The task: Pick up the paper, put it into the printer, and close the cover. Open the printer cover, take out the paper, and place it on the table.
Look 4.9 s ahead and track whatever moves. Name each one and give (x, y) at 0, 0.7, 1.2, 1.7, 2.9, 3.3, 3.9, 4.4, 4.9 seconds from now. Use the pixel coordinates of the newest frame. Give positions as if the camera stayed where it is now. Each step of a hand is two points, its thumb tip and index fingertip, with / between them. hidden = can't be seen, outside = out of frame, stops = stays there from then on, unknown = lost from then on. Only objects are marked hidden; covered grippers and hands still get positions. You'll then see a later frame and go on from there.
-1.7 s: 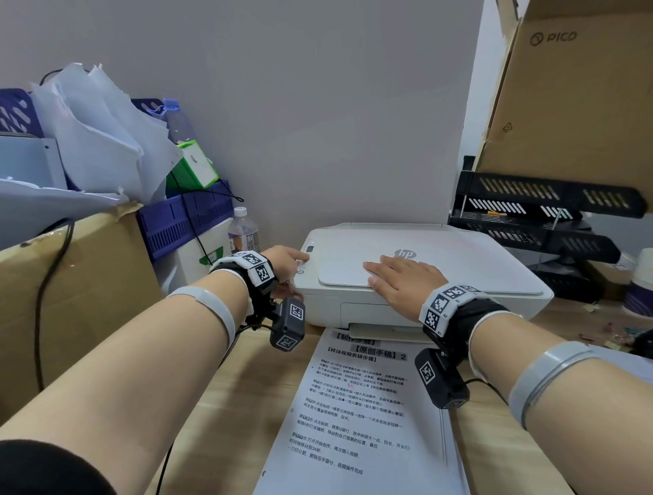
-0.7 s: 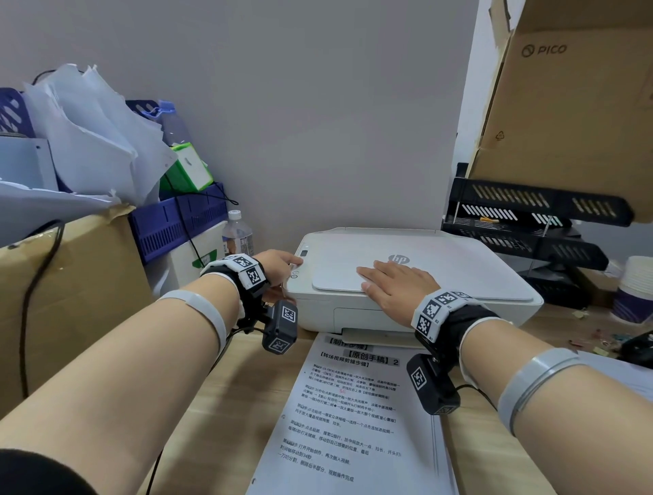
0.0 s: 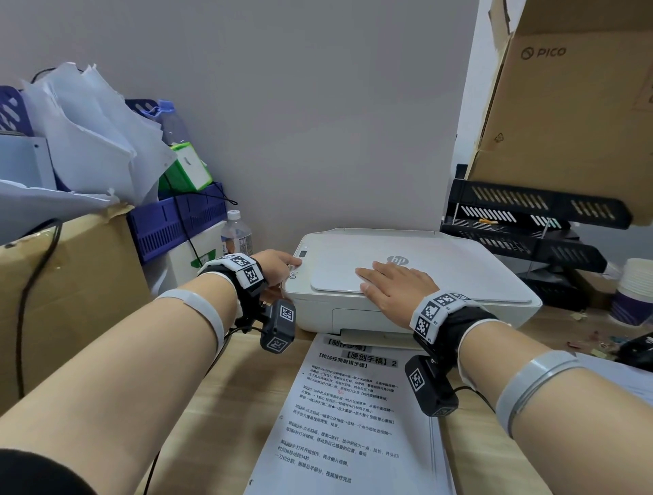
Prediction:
white printer cover: (414, 262) (414, 262) (409, 256) (405, 216) (408, 180) stops
sheet with dense small text: hidden hidden hidden (375, 261) (393, 255) (414, 269) (529, 216) outside outside
left hand: (293, 281)/(304, 265) (284, 275)/(303, 264) (286, 272)/(303, 265) (332, 223)/(326, 223) (358, 199)/(355, 195) (384, 278)/(387, 264) (447, 185)/(427, 191) (594, 284)/(570, 280) (645, 435)/(646, 435)
right hand: (366, 282)/(359, 268) (363, 284)/(360, 268) (362, 288)/(368, 281) (369, 198)/(375, 202) (404, 272)/(411, 271) (433, 317)/(424, 286) (620, 217)/outside outside outside

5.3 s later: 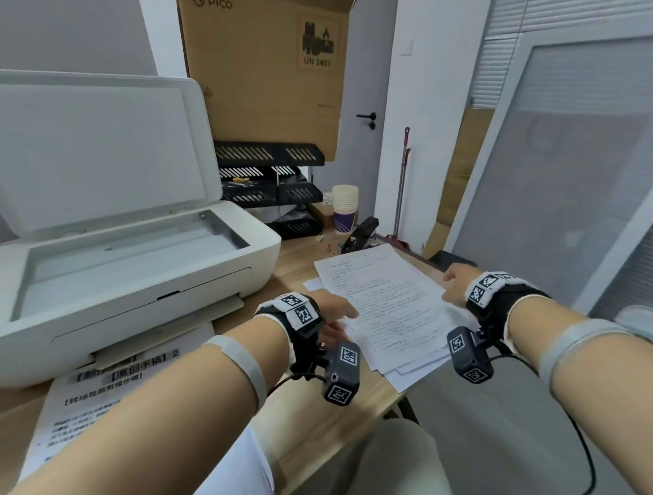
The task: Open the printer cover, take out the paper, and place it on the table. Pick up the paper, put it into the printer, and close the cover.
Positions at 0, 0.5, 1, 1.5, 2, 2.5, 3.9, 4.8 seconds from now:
sheet with dense small text: (393, 304) (377, 304) (329, 326) stops
sheet with bold Chinese headings: (92, 403) (92, 403) (92, 403) (140, 471) (171, 449) (173, 439) (122, 240) (140, 249)
left hand: (355, 315)/(346, 319) (354, 304)/(344, 303) (197, 339)/(197, 344) (57, 426)/(44, 404) (66, 421)/(50, 425) (65, 418)/(54, 421) (29, 269)/(39, 261) (71, 296)/(85, 285)
right hand: (449, 291)/(452, 285) (410, 286)/(419, 276) (229, 359)/(238, 363) (192, 400)/(223, 383) (232, 365)/(239, 366) (226, 348)/(225, 346) (206, 232)/(190, 236) (211, 251)/(218, 256)

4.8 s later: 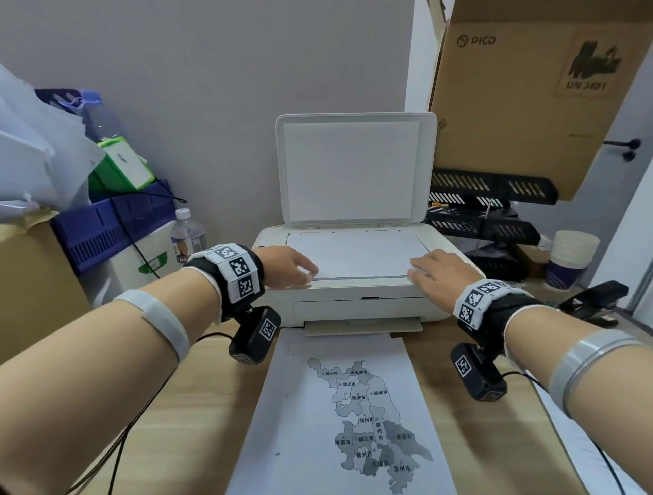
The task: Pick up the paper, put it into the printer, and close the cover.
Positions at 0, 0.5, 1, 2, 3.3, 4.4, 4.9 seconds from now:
white printer cover: (355, 169) (355, 169) (354, 167) (369, 236) (371, 250) stops
left hand: (313, 276)/(319, 270) (310, 271)/(315, 268) (292, 166)/(272, 150) (239, 267)/(258, 257) (240, 273)/(258, 262) (246, 278)/(259, 271) (245, 281)/(259, 275)
right hand: (413, 271)/(415, 276) (403, 259)/(409, 250) (351, 177)/(356, 159) (325, 260)/(326, 247) (328, 277)/(329, 260) stops

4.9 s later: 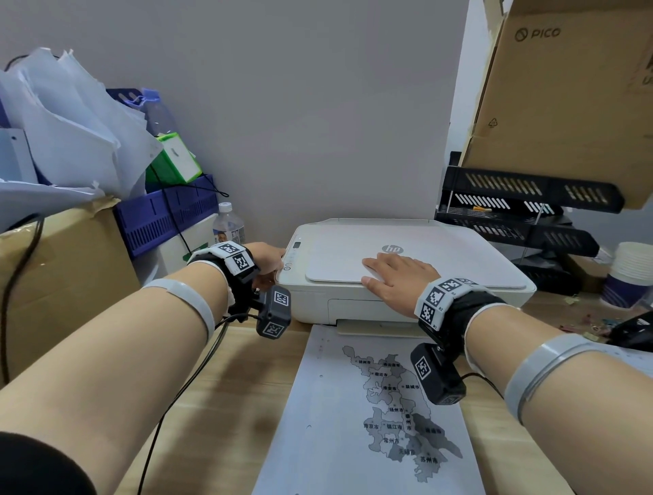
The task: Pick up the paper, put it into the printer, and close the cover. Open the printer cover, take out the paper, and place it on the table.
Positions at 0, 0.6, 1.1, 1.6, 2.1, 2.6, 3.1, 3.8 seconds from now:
white printer cover: (410, 251) (410, 251) (410, 251) (410, 251) (410, 251) (413, 241) (405, 182) (396, 168)
left hand: (281, 275)/(294, 270) (282, 273)/(295, 267) (281, 272)/(294, 265) (281, 272)/(295, 264) (281, 267)/(297, 262) (321, 240)/(309, 244) (338, 135)/(335, 161) (351, 157)/(328, 147)
right hand: (366, 276)/(366, 258) (366, 276)/(366, 259) (366, 276)/(366, 258) (364, 276)/(366, 259) (364, 278)/(366, 261) (366, 263)/(374, 263) (392, 169)/(393, 150) (395, 254)/(401, 246)

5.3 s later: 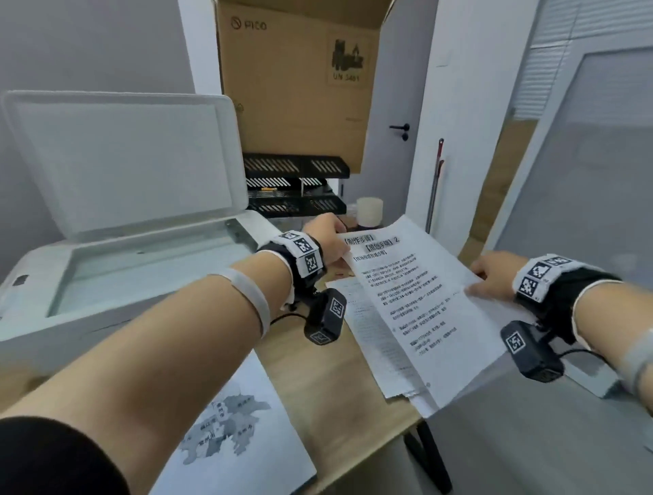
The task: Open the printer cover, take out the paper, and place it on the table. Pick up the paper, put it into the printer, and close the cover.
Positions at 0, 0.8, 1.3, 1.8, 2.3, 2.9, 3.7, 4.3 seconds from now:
sheet with bold Chinese headings: (423, 301) (323, 289) stops
sheet with printed map: (235, 434) (235, 434) (250, 443) (254, 383) (188, 220) (157, 191) (173, 255) (176, 256)
left hand: (344, 245)/(346, 233) (286, 324)/(285, 322) (160, 378)/(166, 358) (170, 312)/(177, 290) (33, 151)/(47, 147) (37, 187)/(37, 183) (92, 296)/(108, 290) (79, 301)/(87, 290)
right hand: (465, 290)/(473, 289) (300, 343)/(306, 343) (250, 381)/(258, 373) (212, 307)/(216, 307) (249, 149)/(233, 153) (223, 173)/(211, 172) (241, 258)/(239, 258) (250, 262)/(253, 254)

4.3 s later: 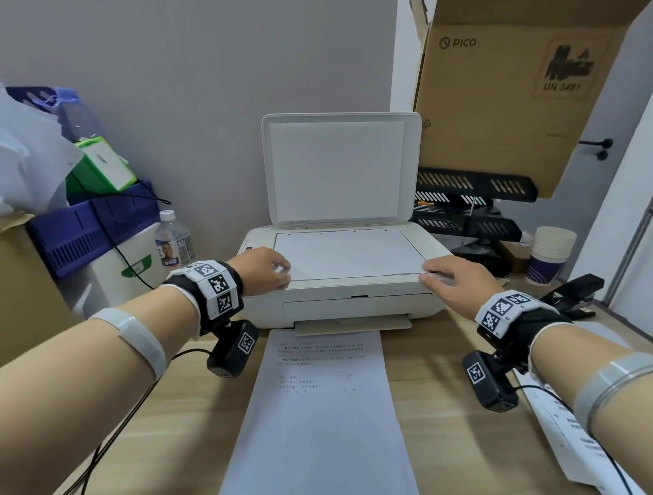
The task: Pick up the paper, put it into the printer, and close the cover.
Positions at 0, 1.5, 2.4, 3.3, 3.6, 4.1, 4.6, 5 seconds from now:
white printer cover: (341, 169) (344, 185) (356, 248) stops
sheet with printed map: (349, 254) (335, 251) hidden hidden hidden hidden hidden hidden
left hand: (287, 276)/(289, 268) (273, 186)/(271, 185) (233, 273)/(247, 260) stops
right hand: (421, 276)/(422, 268) (335, 170)/(336, 162) (323, 270)/(325, 266) (325, 270)/(324, 258) stops

